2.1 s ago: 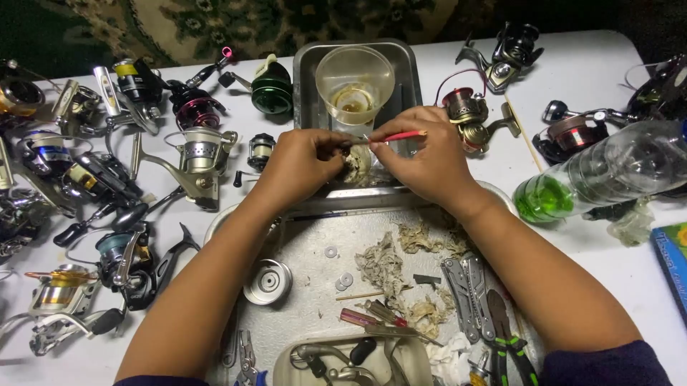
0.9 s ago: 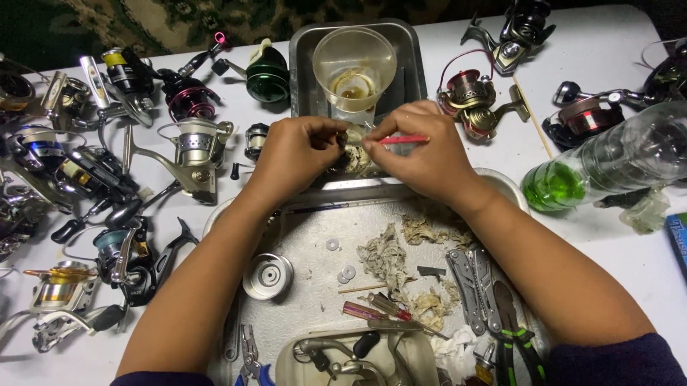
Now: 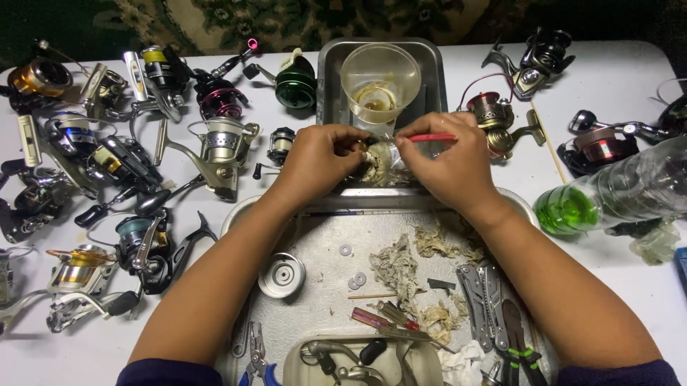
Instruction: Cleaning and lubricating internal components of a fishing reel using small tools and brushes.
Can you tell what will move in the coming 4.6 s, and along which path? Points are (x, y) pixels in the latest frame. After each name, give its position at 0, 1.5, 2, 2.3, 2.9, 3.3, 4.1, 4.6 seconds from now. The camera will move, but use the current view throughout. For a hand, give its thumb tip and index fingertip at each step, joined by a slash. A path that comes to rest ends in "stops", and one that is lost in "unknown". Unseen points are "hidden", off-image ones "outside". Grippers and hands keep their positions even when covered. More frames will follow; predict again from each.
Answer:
left hand: (360, 157)/(369, 138) (366, 150)/(365, 125) (367, 154)/(367, 126) (365, 152)/(366, 128) (365, 154)/(369, 132) (359, 134)/(370, 129) (357, 127)/(366, 131) (362, 150)/(361, 131)
right hand: (399, 142)/(403, 140) (403, 141)/(405, 140) (396, 141)/(396, 137) (396, 146)/(394, 141) (396, 151)/(400, 149) (400, 140)/(405, 140) (387, 147)/(390, 144) (401, 133)/(406, 128)

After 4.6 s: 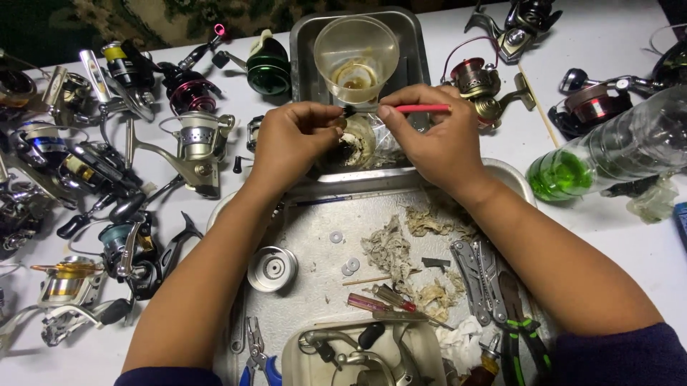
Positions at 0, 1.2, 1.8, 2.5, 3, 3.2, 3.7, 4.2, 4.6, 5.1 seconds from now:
red-handled small brush: (406, 108) (390, 127) (411, 112) (397, 124) (403, 113) (398, 122) (399, 118) (397, 123) (395, 125) (391, 126)
left hand: (342, 133)/(340, 112) (337, 133)/(340, 100) (345, 125)/(346, 114) (344, 129)/(340, 98) (340, 127)/(344, 104) (339, 128)/(342, 102) (337, 120)/(342, 103) stops
right hand: (379, 110)/(384, 105) (375, 137)/(372, 134) (387, 114)/(388, 110) (380, 125)/(374, 120) (384, 117)/(380, 107) (379, 125)/(376, 120) (380, 119)/(377, 112) (373, 125)/(374, 120) (374, 127)/(373, 121) (369, 130)/(368, 125)

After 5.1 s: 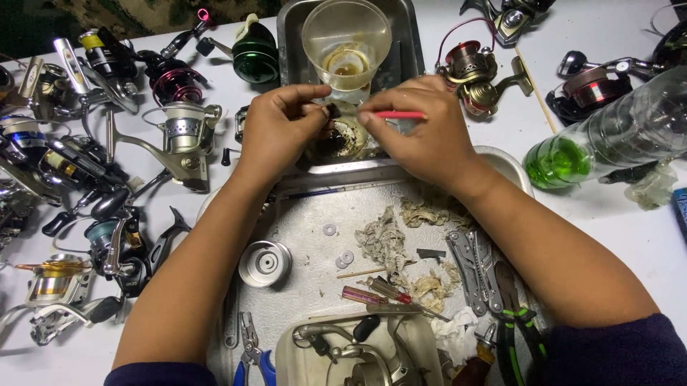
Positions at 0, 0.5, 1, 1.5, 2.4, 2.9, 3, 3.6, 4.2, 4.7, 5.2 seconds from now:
red-handled small brush: (384, 114) (410, 88) (401, 138) stops
small brass reel part: (326, 110) (336, 105) (343, 119) (339, 116) (333, 111) (336, 123) (335, 128) (335, 127) (336, 119) (325, 122) (320, 124)
crumpled stained tissue: (381, 239) (381, 239) (381, 239) (381, 239) (382, 242) (391, 233) (393, 231) (390, 237) (396, 243) (377, 244) (364, 248)
left hand: (325, 111)/(331, 90) (338, 112)/(340, 100) (340, 124)/(346, 117) (351, 130)/(358, 122) (336, 122)/(340, 103) (338, 128)/(340, 120) (337, 132)/(340, 125) (332, 132)/(340, 126) (330, 124)/(337, 116) (320, 127)/(325, 120) (318, 128)/(323, 124)
right hand: (360, 119)/(360, 113) (418, 84)/(392, 82) (417, 145)/(407, 137) (423, 232)/(413, 220) (401, 244)/(385, 212) (407, 217)/(404, 214) (418, 210)/(406, 204) (370, 232)/(371, 223) (371, 228)/(371, 228) (357, 231)/(338, 220) (335, 240)/(317, 229)

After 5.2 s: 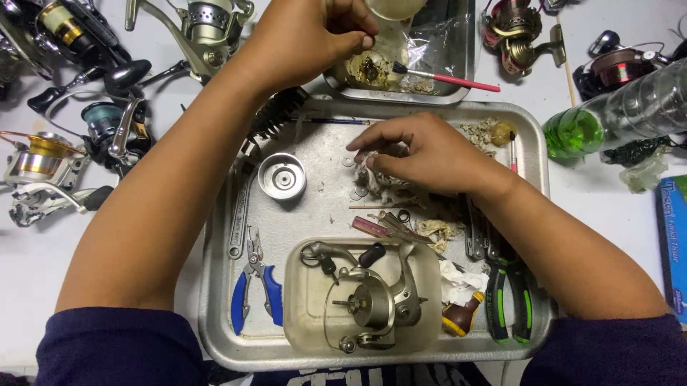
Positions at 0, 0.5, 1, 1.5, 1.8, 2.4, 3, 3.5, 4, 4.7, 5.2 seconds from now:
small brass reel part: (372, 36) (384, 34) (388, 36) (384, 38) (388, 35) (390, 31) (390, 31) (402, 21) (462, 69) (478, 99) (463, 101)
crumpled stained tissue: (384, 180) (404, 179) (388, 179) (372, 179) (374, 181) (383, 176) (394, 162) (443, 121) (475, 120) (460, 149) (456, 138)
left hand: (368, 41)/(375, 37) (381, 41)/(385, 33) (382, 41)/(390, 38) (376, 41)/(387, 37) (382, 38)/(389, 34) (382, 34)/(391, 28) (382, 34)/(392, 27) (401, 26)/(404, 21) (471, 85)/(475, 60) (478, 101)/(488, 85) (467, 105)/(465, 92)
right hand: (366, 161)/(349, 147) (376, 151)/(361, 151) (359, 173)/(347, 165) (354, 168)/(348, 164) (360, 172)/(351, 170) (374, 179)/(332, 166) (389, 151)/(370, 142) (434, 87)/(431, 70) (461, 80)/(473, 68) (482, 105)/(479, 88) (444, 130)/(441, 116)

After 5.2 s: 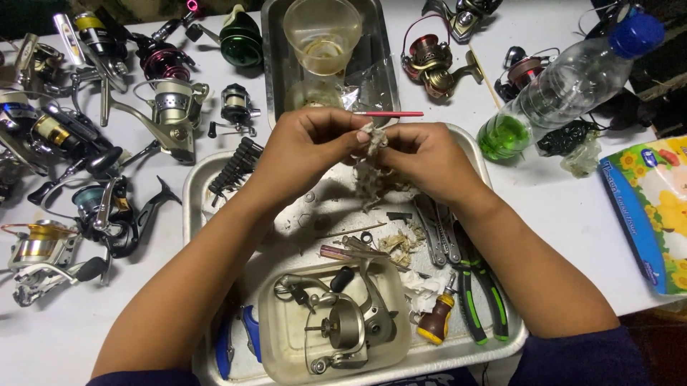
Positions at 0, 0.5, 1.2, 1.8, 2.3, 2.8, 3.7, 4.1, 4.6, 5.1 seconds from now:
small brass reel part: (367, 133) (367, 136) (364, 139) (361, 143) (363, 144) (365, 146) (357, 143) (362, 145) stops
left hand: (368, 136)/(369, 126) (366, 139)/(368, 124) (358, 140)/(364, 137) (357, 144)/(362, 144) (361, 149)/(366, 149) (357, 148)/(364, 138) (355, 142)/(361, 142) (358, 145)/(364, 144) (366, 147)/(367, 142) (365, 150)/(364, 151)
right hand: (369, 158)/(365, 147) (386, 140)/(373, 128) (374, 145)/(372, 136) (373, 145)/(370, 139) (363, 152)/(363, 148) (376, 134)/(374, 143) (366, 156)/(372, 113) (367, 148)/(368, 153) (371, 143)/(371, 156) (373, 143)/(373, 150)

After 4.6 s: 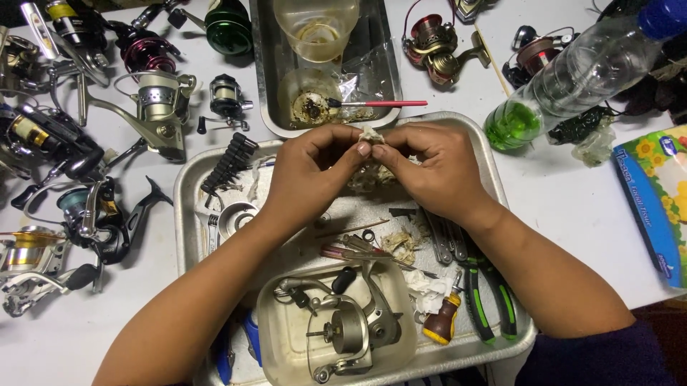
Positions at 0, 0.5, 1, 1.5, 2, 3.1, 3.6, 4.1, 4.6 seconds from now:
crumpled stained tissue: (370, 164) (374, 162) (375, 161) (371, 149) (375, 141) (370, 149) (371, 148) (377, 155) (375, 166)
left hand: (368, 144)/(368, 138) (367, 146)/(366, 148) (365, 147)/(364, 141) (356, 140)/(357, 126) (369, 157)/(374, 149) (357, 144)/(361, 133) (356, 138)/(358, 135) (368, 150)/(366, 133) (368, 155)/(369, 145)
right hand: (373, 139)/(373, 153) (375, 139)/(375, 146) (377, 137)/(374, 139) (382, 141)/(378, 139) (392, 131)/(387, 131) (384, 138)/(380, 133) (387, 130)/(384, 128) (391, 128)/(392, 105) (369, 144)/(375, 145)

